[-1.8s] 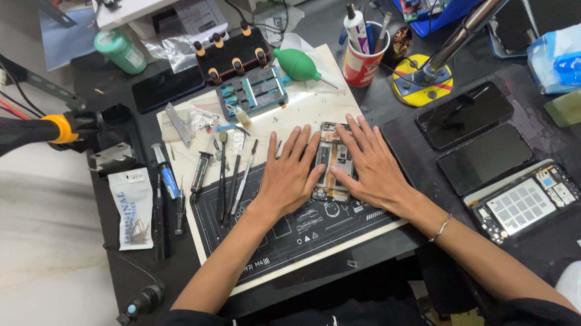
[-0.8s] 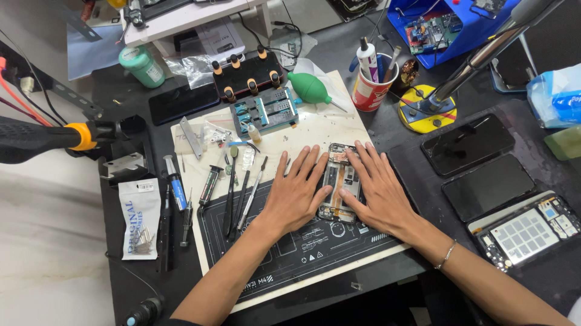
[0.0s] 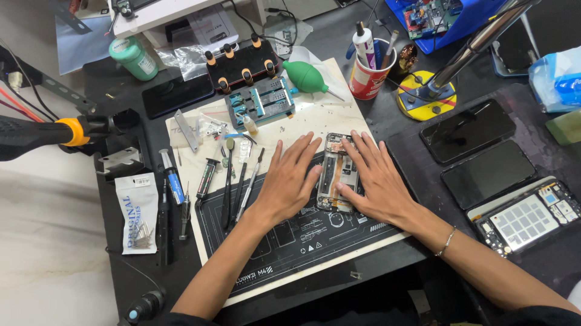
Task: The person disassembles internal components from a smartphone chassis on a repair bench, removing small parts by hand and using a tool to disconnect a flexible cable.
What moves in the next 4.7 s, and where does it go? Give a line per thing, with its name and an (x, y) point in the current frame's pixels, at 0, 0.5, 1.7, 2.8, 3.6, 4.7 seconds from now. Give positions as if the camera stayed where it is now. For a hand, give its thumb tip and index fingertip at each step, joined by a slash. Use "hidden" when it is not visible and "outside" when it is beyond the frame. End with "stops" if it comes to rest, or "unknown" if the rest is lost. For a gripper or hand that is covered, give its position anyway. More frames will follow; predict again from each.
open phone chassis with orange flex cable: (338, 173) (338, 173) (337, 175) (332, 188) stops
small logic board with copper shield: (339, 145) (339, 145) (340, 148) (334, 159) hidden (335, 158)
left hand: (317, 169)/(316, 139) (292, 159)/(289, 159) (271, 183)/(261, 170) (288, 173)/(285, 168) (396, 148)/(397, 144) (318, 169)/(320, 156)
right hand: (339, 188)/(345, 140) (346, 184)/(347, 137) (348, 221)/(352, 133) (349, 227)/(340, 144) (427, 176)/(431, 143) (360, 175)/(364, 144)

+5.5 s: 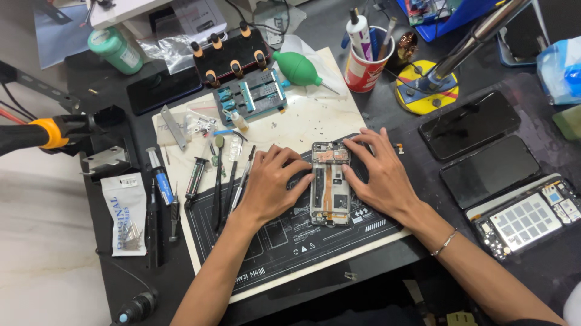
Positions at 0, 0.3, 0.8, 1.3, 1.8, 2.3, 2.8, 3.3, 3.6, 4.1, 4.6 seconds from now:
open phone chassis with orange flex cable: (330, 184) (330, 184) (329, 195) stops
small logic board with copper shield: (330, 154) (330, 154) (330, 164) stops
left hand: (310, 179)/(308, 170) (316, 184)/(304, 171) (312, 181)/(304, 170) (310, 175)/(311, 150) (311, 176)/(312, 158) (311, 176)/(312, 160) (308, 173)/(313, 161) (308, 172)/(313, 160) (308, 172)/(312, 157) (307, 173)/(314, 157) (299, 169)/(310, 152)
right hand: (345, 169)/(347, 142) (344, 169)/(345, 143) (343, 176)/(341, 152) (343, 179)/(343, 153) (343, 180)/(341, 154) (344, 180)/(343, 152) (345, 179)/(344, 155) (343, 178)/(343, 158) (344, 179)/(345, 154) (346, 175)/(343, 159) (344, 178)/(345, 149)

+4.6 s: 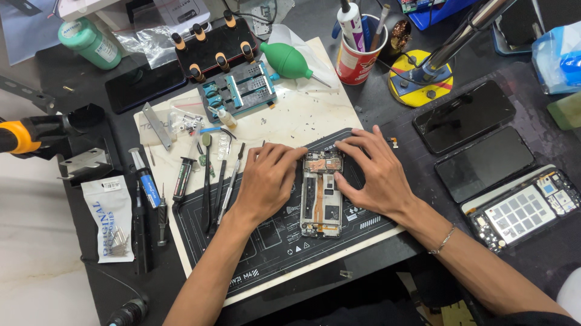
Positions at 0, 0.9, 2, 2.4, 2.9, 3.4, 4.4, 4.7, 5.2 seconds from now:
open phone chassis with orange flex cable: (321, 195) (324, 196) (335, 200) (338, 196) (326, 202) (329, 207) (273, 198) (252, 192) (298, 211)
small logic board with copper shield: (323, 163) (327, 164) (341, 167) (341, 167) (325, 171) (331, 176) (274, 166) (252, 158) (299, 179)
left hand: (293, 167)/(303, 149) (221, 145)/(233, 134) (304, 202)/(299, 197) (321, 191)/(311, 194) (309, 197)/(298, 204) (311, 205)/(298, 215) (255, 168)/(253, 158) (235, 161)/(234, 146) (279, 180)/(282, 167)
right hand: (339, 175)/(339, 146) (340, 179)/(341, 151) (360, 183)/(366, 153) (406, 183)/(415, 176) (332, 184)/(337, 154) (337, 192)/(347, 161) (349, 180)/(342, 162) (348, 185)/(341, 170) (335, 194)/(331, 163)

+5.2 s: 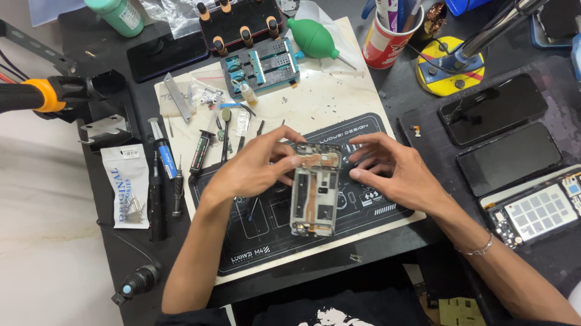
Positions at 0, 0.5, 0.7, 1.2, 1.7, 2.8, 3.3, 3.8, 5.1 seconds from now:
open phone chassis with orange flex cable: (316, 190) (331, 196) (330, 195) (330, 194) (325, 195) (301, 192) (287, 199) (301, 199) (304, 197)
small logic board with copper shield: (319, 158) (335, 166) (335, 165) (335, 164) (365, 140) (365, 135) (365, 135) (368, 138) (370, 133)
left hand: (300, 157)/(303, 145) (317, 164)/(320, 152) (316, 163)/(319, 151) (314, 166)/(316, 150) (305, 168)/(305, 152) (277, 163)/(279, 151) (269, 164)/(272, 151) (279, 165)/(282, 156) (284, 162)/(286, 153)
right hand: (355, 177)/(352, 145) (349, 182)/(350, 152) (350, 182)/(350, 151) (349, 181)/(349, 151) (379, 156)/(385, 126) (376, 151)/(381, 123) (367, 159)/(364, 147) (362, 159)/(363, 151) (354, 157)/(358, 149)

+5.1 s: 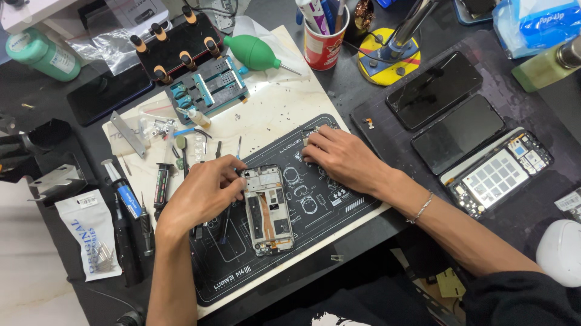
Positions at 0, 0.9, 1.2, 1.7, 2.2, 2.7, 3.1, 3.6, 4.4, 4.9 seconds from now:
open phone chassis with orange flex cable: (268, 210) (268, 211) (269, 211) (269, 210) (269, 210) (270, 209) (270, 209) (281, 207) (290, 204) (296, 205)
left hand: (241, 180)/(243, 170) (242, 178)/(242, 171) (242, 178)/(242, 171) (242, 177)/(242, 171) (247, 174)/(243, 170) (247, 173)/(243, 169) (246, 169)/(247, 168) (257, 166)/(259, 167) (270, 165)/(268, 163) (276, 165)/(273, 161)
right hand: (308, 161)/(310, 153) (316, 164)/(314, 154) (313, 166)/(316, 153) (290, 147)/(294, 138) (282, 138)/(286, 131) (284, 132)/(288, 126) (287, 153)/(292, 145) (305, 178)/(293, 158) (310, 182)/(302, 158) (331, 175)/(329, 162)

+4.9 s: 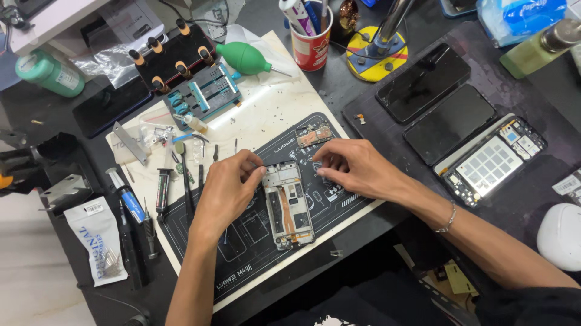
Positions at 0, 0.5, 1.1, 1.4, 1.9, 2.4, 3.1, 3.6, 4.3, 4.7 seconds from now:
black phone display panel: (449, 124) (452, 122) (455, 120) (459, 121) (459, 118) (462, 101) (464, 98) (457, 105) (329, 129) (264, 166)
left hand: (264, 167)/(261, 163) (363, 147)/(361, 145) (429, 159)/(427, 117) (430, 156)/(427, 116) (433, 148)/(429, 114) (430, 122)/(435, 108) (428, 123)/(435, 104) (424, 143)/(433, 111) (337, 173)/(305, 117) (272, 193)/(240, 155)
right hand: (318, 173)/(316, 161) (422, 123)/(426, 114) (509, 112)/(501, 95) (520, 105)/(503, 93) (517, 89)/(503, 87) (527, 90)/(504, 73) (529, 71)/(503, 67) (516, 86)/(503, 70) (374, 105)/(370, 96) (309, 145)/(305, 133)

